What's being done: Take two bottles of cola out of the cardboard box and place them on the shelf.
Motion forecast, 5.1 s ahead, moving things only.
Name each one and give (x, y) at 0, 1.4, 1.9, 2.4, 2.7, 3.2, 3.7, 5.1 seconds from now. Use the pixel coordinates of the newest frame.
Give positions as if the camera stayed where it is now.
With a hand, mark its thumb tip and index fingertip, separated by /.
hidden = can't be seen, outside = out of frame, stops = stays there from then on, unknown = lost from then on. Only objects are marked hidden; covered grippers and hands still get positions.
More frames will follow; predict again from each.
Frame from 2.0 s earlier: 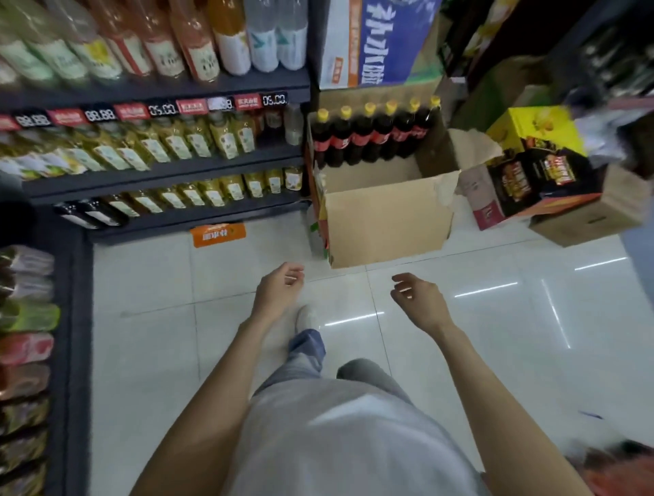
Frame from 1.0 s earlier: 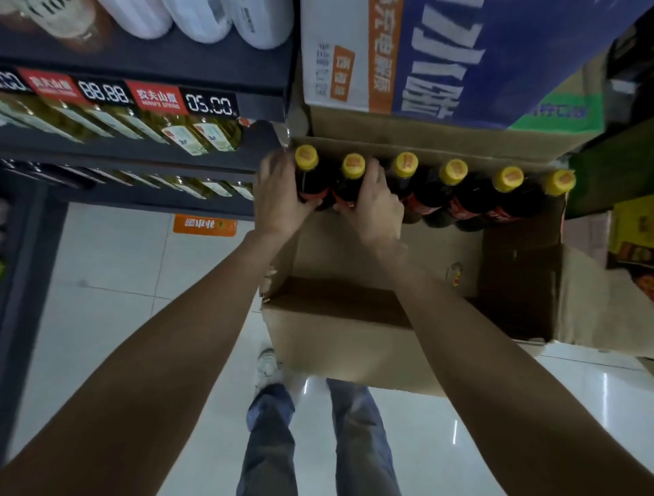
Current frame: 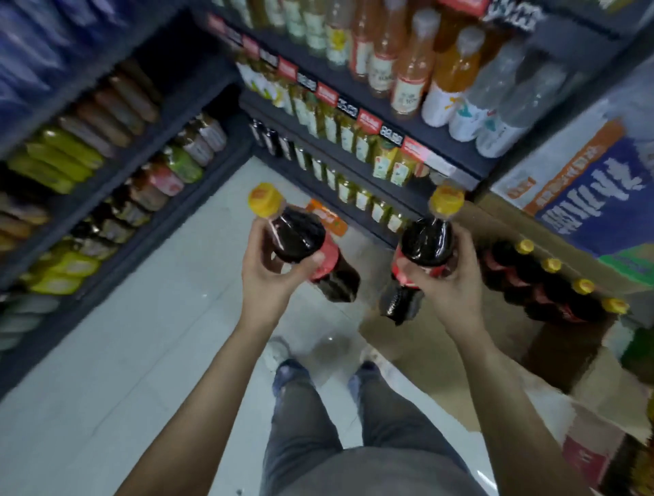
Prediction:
cola bottle with yellow cap: (312, 251) outside outside outside outside outside stops
cola bottle with yellow cap: (419, 261) outside outside outside outside outside stops
left hand: (329, 250)/(295, 205) outside outside outside outside outside outside (466, 282)/(468, 268)
right hand: (395, 264)/(431, 221) outside outside outside outside outside outside (519, 359)/(528, 344)

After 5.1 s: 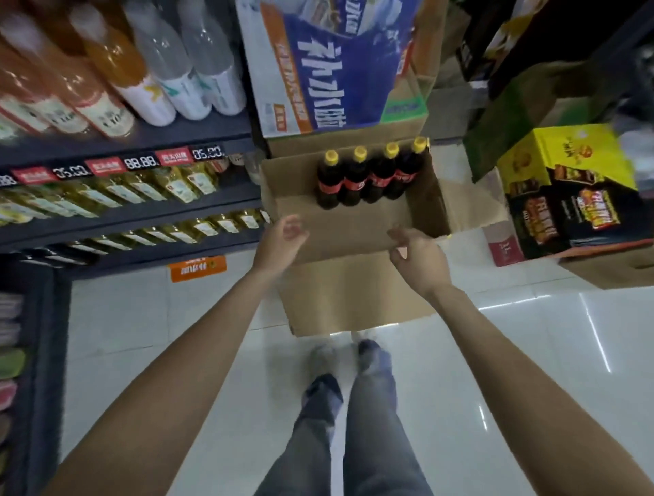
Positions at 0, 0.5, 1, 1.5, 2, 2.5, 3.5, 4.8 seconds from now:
cola bottle with yellow cap: (329, 182) (332, 177) (319, 186) (144, 335) hidden hidden hidden hidden
cola bottle with yellow cap: (354, 179) (358, 169) (355, 172) (273, 234) outside hidden hidden hidden
left hand: (308, 231)/(302, 218) (344, 190)/(320, 168) (335, 195)/(311, 183) (173, 321)/(137, 312) unknown
right hand: (393, 251)/(389, 233) (355, 187)/(366, 156) (343, 190)/(359, 163) (271, 259)/(261, 200) outside unknown

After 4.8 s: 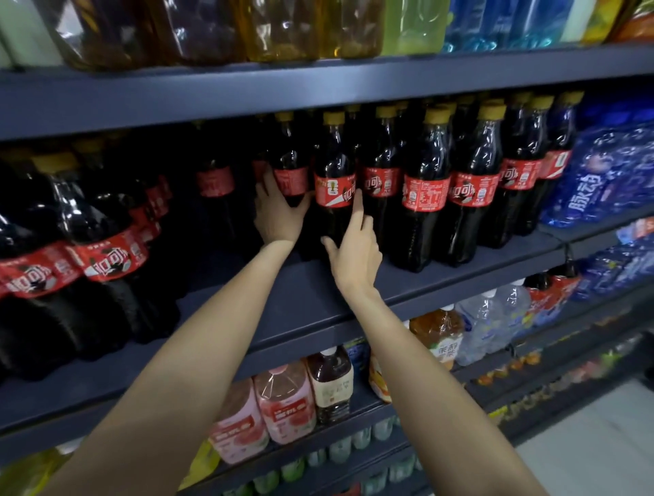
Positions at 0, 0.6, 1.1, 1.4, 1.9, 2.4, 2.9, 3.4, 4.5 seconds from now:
left hand: (310, 192)/(267, 167) (314, 195)/(268, 165) (312, 240)/(304, 219) (434, 340)/(445, 330) outside outside unknown
right hand: (327, 237)/(361, 191) (329, 235)/(361, 190) (359, 247)/(363, 232) (554, 374)/(549, 348) outside unknown

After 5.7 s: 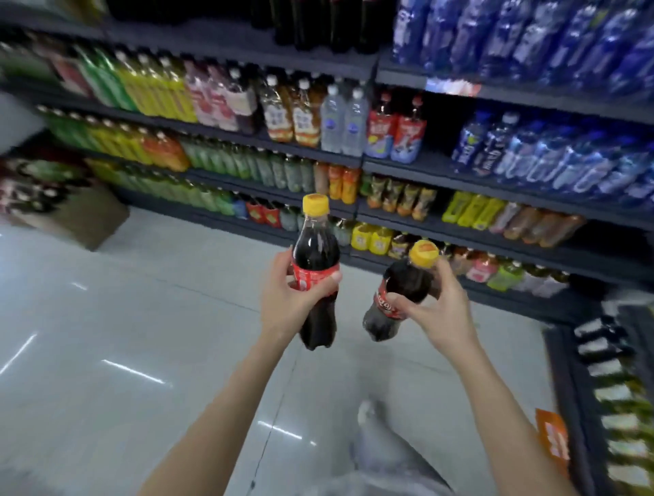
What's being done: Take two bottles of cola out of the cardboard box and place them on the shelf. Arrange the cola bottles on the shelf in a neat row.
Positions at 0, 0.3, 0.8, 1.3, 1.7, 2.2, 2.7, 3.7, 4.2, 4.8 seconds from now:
cola bottle with yellow cap: (317, 274) (234, 136) outside outside outside outside stops
cola bottle with yellow cap: (399, 292) (314, 150) outside outside outside outside outside stops
left hand: (338, 277)/(318, 254) (257, 139)/(225, 126) (190, 3)/outside outside outside outside outside outside outside outside
right hand: (384, 298)/(408, 259) (304, 152)/(323, 117) outside outside outside outside (227, 1)/outside outside outside outside

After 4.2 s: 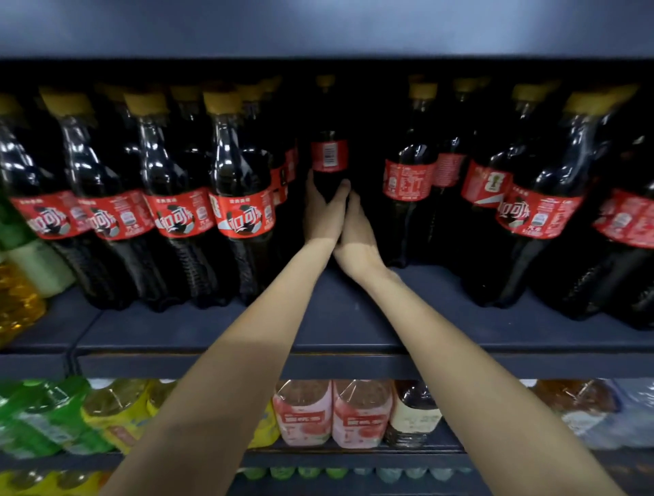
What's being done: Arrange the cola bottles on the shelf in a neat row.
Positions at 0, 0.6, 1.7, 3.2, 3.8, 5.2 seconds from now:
cola bottle with yellow cap: (408, 179) (408, 179) (408, 179) (409, 182) (348, 186) (315, 167)
cola bottle with yellow cap: (329, 155) (323, 164) (319, 156) (315, 146) (315, 146) hidden
left hand: (346, 183)/(312, 168) (331, 176)/(308, 168) (273, 229)/(242, 176) (354, 241)/(350, 200) (367, 210)/(320, 168) (479, 237)/(454, 188)
right hand: (327, 222)/(348, 184) (335, 218)/(349, 185) (310, 205)/(341, 152) (371, 230)/(435, 203) (333, 246)/(361, 207) (490, 256)/(556, 224)

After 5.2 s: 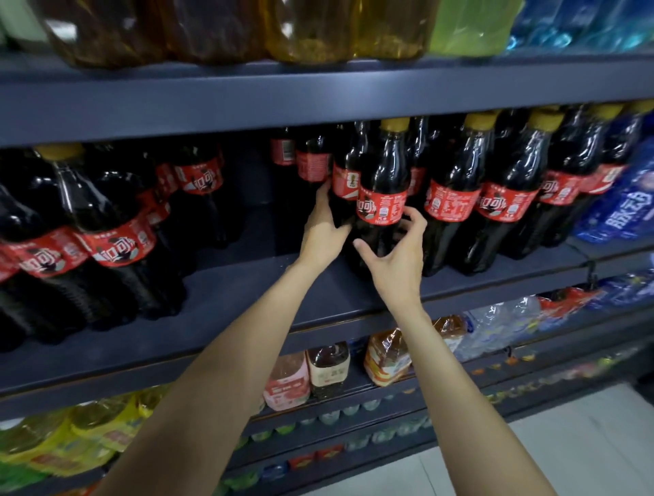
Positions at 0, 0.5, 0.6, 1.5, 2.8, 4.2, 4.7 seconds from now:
cola bottle with yellow cap: (314, 166) (314, 166) (314, 166) (314, 166) (314, 166) (280, 173) (244, 158)
cola bottle with yellow cap: (347, 183) (263, 207) (248, 206) (198, 202) (209, 197) stops
cola bottle with yellow cap: (381, 205) (347, 212) (326, 208) (295, 207) (189, 228) (180, 230) (180, 230)
left hand: (353, 222)/(331, 180) (281, 242)/(233, 195) (265, 238)/(217, 185) (233, 222)/(170, 195) (141, 264)/(83, 233) (291, 206)/(263, 173) (263, 219)/(238, 186)
right hand: (357, 240)/(402, 208) (324, 248)/(372, 200) (304, 247)/(349, 197) (277, 248)/(317, 193) (173, 279)/(212, 212) (285, 209)/(301, 166) (252, 195)/(266, 155)

